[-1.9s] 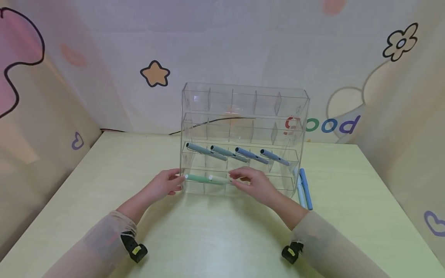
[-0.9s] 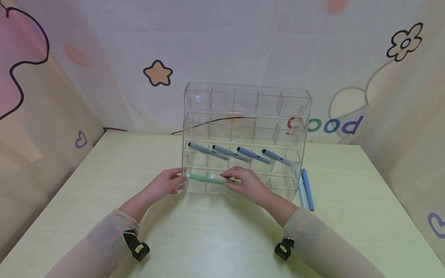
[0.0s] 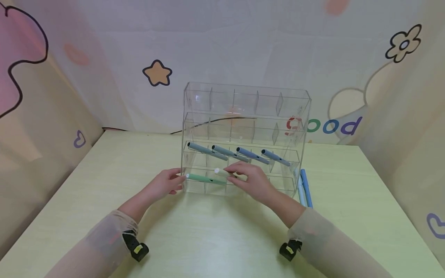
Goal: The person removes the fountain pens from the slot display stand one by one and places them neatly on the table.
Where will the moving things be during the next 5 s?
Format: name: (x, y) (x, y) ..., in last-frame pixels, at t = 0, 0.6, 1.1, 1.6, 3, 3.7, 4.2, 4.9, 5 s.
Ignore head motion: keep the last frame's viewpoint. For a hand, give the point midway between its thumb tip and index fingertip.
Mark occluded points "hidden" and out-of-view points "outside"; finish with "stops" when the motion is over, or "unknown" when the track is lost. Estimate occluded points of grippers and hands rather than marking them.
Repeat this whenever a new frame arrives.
pale whitish-green fountain pen: (228, 175) (231, 171) (238, 175) (243, 177) (291, 175) (310, 178) (317, 177) (319, 184) (320, 184)
right hand: (227, 173) (231, 170) (236, 173) (242, 174) (286, 172) (303, 171) (311, 169) stops

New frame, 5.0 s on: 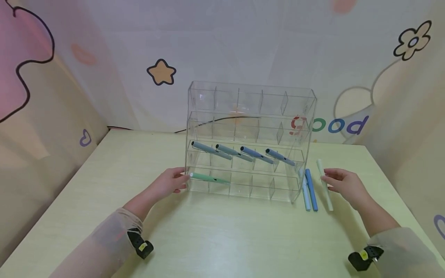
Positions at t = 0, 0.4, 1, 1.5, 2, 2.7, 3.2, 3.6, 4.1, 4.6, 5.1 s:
pale whitish-green fountain pen: (325, 185) (324, 188) (320, 190) stops
right hand: (318, 170) (315, 175) (314, 178) (314, 179) (313, 179) (313, 179) (315, 177) (316, 170) (304, 170) (299, 171) (301, 167)

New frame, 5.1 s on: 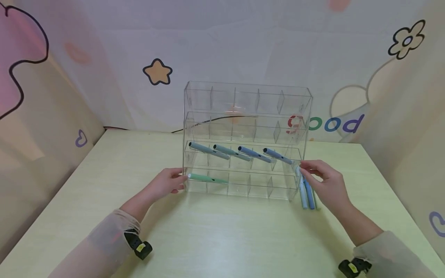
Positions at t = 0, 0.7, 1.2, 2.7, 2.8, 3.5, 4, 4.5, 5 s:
right hand: (297, 165) (266, 172) (254, 173) (230, 173) (230, 174) (214, 175) (208, 176) (206, 177) (204, 174)

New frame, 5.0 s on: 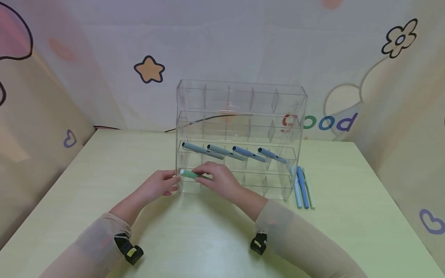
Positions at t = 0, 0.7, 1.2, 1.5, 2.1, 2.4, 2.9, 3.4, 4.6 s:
mint green fountain pen: (198, 177) (201, 174) (209, 173) (218, 174) (240, 176) (253, 176) (284, 174) (306, 170) (320, 184)
right hand: (198, 174) (201, 171) (209, 170) (217, 172) (237, 172) (249, 172) (279, 168) (301, 162) (311, 171)

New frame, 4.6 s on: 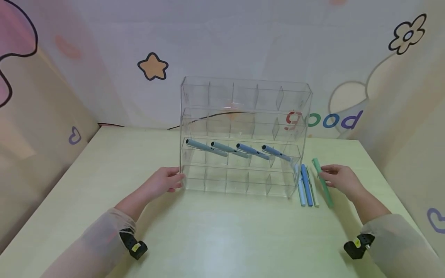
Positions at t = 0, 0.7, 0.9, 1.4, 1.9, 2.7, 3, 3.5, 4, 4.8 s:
right hand: (315, 169) (315, 175) (315, 175) (313, 174) (314, 174) (316, 158) (312, 153) (301, 146) (273, 151) (273, 148)

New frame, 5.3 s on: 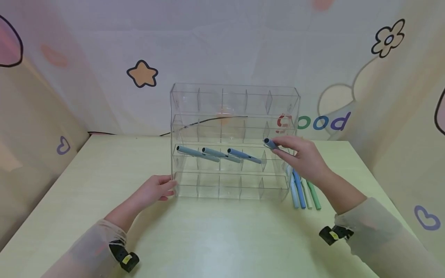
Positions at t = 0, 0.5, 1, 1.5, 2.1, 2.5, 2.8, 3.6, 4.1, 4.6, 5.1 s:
slate blue fountain pen: (275, 148) (279, 145) (284, 145) (297, 149) (311, 155) (319, 157) (320, 167) (326, 183) (326, 188) (323, 190) (319, 189)
right hand: (271, 148) (275, 144) (278, 144) (290, 146) (302, 150) (310, 152) (314, 157) (316, 170) (316, 174) (314, 176) (312, 176)

